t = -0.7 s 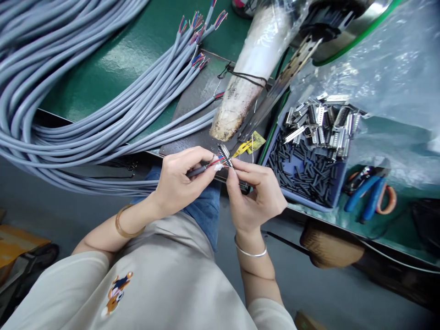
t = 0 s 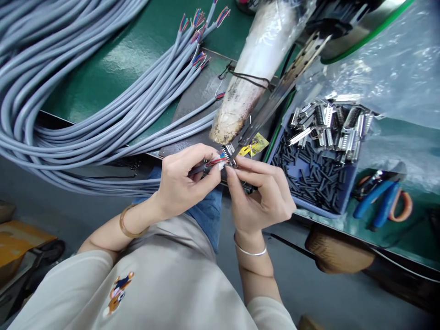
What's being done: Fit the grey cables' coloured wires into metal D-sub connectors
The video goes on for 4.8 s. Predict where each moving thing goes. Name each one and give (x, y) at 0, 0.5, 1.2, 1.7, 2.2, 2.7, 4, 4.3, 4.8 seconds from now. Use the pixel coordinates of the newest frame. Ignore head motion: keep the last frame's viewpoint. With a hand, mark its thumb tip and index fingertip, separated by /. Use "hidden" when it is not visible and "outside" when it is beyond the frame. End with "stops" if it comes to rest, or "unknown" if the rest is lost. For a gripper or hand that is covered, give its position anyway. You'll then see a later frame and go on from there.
grey cable with metal D-sub connector: (228, 156) (227, 168) (227, 198) (221, 186) (219, 183) (221, 182) (224, 173) (223, 173) (227, 161)
thin silver solder wire: hidden (251, 166) (245, 165) (269, 170) (257, 189) hidden hidden hidden (235, 177)
left hand: (218, 165)/(218, 166) (233, 176)/(212, 172) (218, 215)/(218, 218) (215, 196)/(199, 186) (209, 189)/(197, 180) (215, 191)/(201, 186) (213, 188)/(213, 181) (223, 188)/(208, 181) (223, 170)/(212, 172)
right hand: (226, 168)/(230, 173) (241, 193)/(245, 202) (232, 186)/(239, 194) (299, 210)/(317, 206) (243, 223)/(245, 215) (224, 198)/(225, 206) (230, 190)/(234, 198) (228, 191)/(233, 199) (230, 183)/(231, 193)

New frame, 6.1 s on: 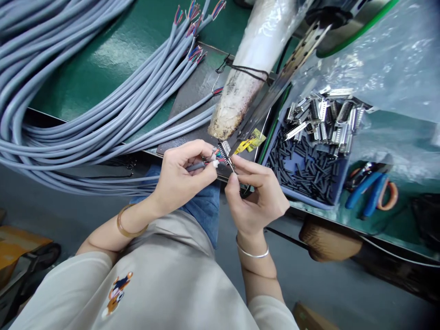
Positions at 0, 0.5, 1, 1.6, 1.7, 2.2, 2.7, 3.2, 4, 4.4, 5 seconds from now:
grey cable with metal D-sub connector: (224, 153) (224, 154) (221, 208) (227, 188) (227, 187) (233, 190) (233, 191) (227, 187) (224, 158) (227, 151) (229, 150)
thin silver solder wire: (232, 169) (230, 170) (319, 172) (273, 161) (255, 171) (251, 165) (261, 165) (251, 163) hidden hidden hidden
left hand: (218, 165)/(214, 167) (219, 166)/(213, 170) (200, 214)/(220, 216) (221, 194)/(217, 191) (223, 196)/(218, 191) (222, 200)/(221, 198) (221, 203)/(220, 195) (222, 199)/(213, 195) (218, 172)/(209, 169) (221, 163)/(211, 161) (227, 163)/(211, 160)
right hand: (229, 174)/(231, 180) (226, 172)/(227, 181) (322, 204)/(299, 213) (289, 186)/(286, 182) (249, 199)/(249, 195) (241, 190)/(235, 191) (247, 195)/(258, 175) (250, 189)/(247, 176) (233, 178)/(240, 186) (236, 171)/(241, 176) (233, 166)/(232, 164)

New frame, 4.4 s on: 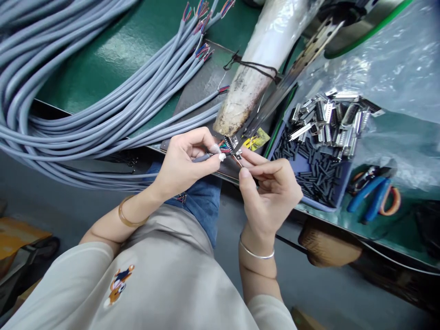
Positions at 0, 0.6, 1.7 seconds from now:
right hand: (239, 169)/(245, 173) (237, 163)/(236, 161) (230, 163)/(232, 166)

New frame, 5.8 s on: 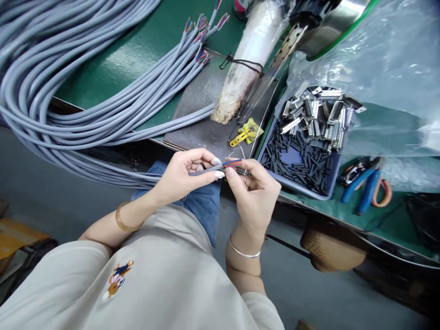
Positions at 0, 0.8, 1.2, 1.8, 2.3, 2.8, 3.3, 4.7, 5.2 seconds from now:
grey cable with exposed coloured wires: (219, 167) (214, 167) (214, 168) (214, 166) (213, 166) (213, 167) (213, 170) (216, 177) (214, 174)
thin silver solder wire: (252, 148) (249, 148) (245, 148) stops
left hand: (230, 180)/(219, 168) (225, 168)/(213, 176) (227, 174)/(214, 176) (225, 173)/(212, 175) (221, 166)/(210, 175) (222, 167)/(210, 176) (223, 169)/(212, 179) (227, 190)/(218, 182) (224, 183)/(220, 180)
right hand: (228, 169)/(225, 165) (227, 165)/(226, 169) (221, 167)/(224, 167) (222, 168)/(223, 172) (221, 166)/(220, 166) (221, 166)/(221, 170) (221, 167)/(219, 168) (224, 173)/(224, 174) (224, 170)/(222, 173)

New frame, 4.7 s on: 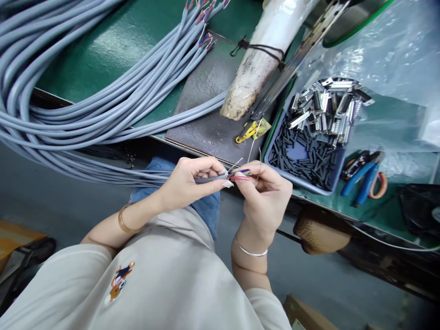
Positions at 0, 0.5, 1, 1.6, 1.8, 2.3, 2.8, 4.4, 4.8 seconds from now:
grey cable with exposed coloured wires: (224, 177) (221, 174) (222, 178) (220, 167) (219, 169) (207, 178) (207, 179) (192, 171) (203, 165)
thin silver solder wire: (252, 147) (253, 147) (256, 148) (256, 146) (250, 146) (254, 147) (247, 149) hidden (255, 166)
left hand: (237, 192)/(226, 182) (234, 184)/(228, 180) (234, 186)/(225, 185) (231, 173)/(216, 171) (229, 176)/(218, 171) (215, 177)/(204, 181) (211, 181)/(201, 180) (194, 172)/(186, 173) (212, 167)/(197, 167)
right hand: (232, 172)/(232, 174) (232, 170)/(230, 172) (233, 172)/(231, 173) (244, 168)/(238, 164) (227, 170)/(225, 170) (240, 174)/(234, 170) (214, 179)/(210, 173) unknown

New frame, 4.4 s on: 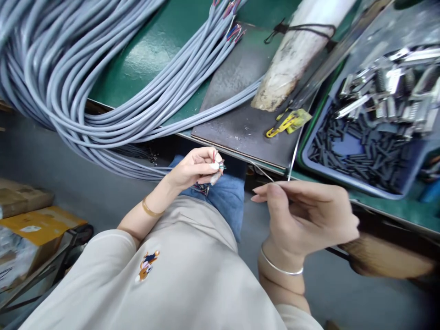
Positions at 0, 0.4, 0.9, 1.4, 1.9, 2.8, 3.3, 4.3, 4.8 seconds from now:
grey cable with exposed coloured wires: (220, 166) (232, 159) (238, 163) (244, 169) (243, 163) (201, 181) (228, 176) (249, 169) (243, 166)
thin silver solder wire: hidden (293, 160) (284, 153) (280, 146) (298, 151) (286, 162) (279, 152) (286, 144) (322, 162)
left hand: (222, 166)/(213, 169) (242, 160)/(225, 162) (252, 168)/(232, 167) (251, 172)/(246, 172) (260, 172)/(242, 167) (204, 179)/(197, 185) (231, 183)/(224, 176) (275, 185)/(248, 178) (252, 167)/(242, 176)

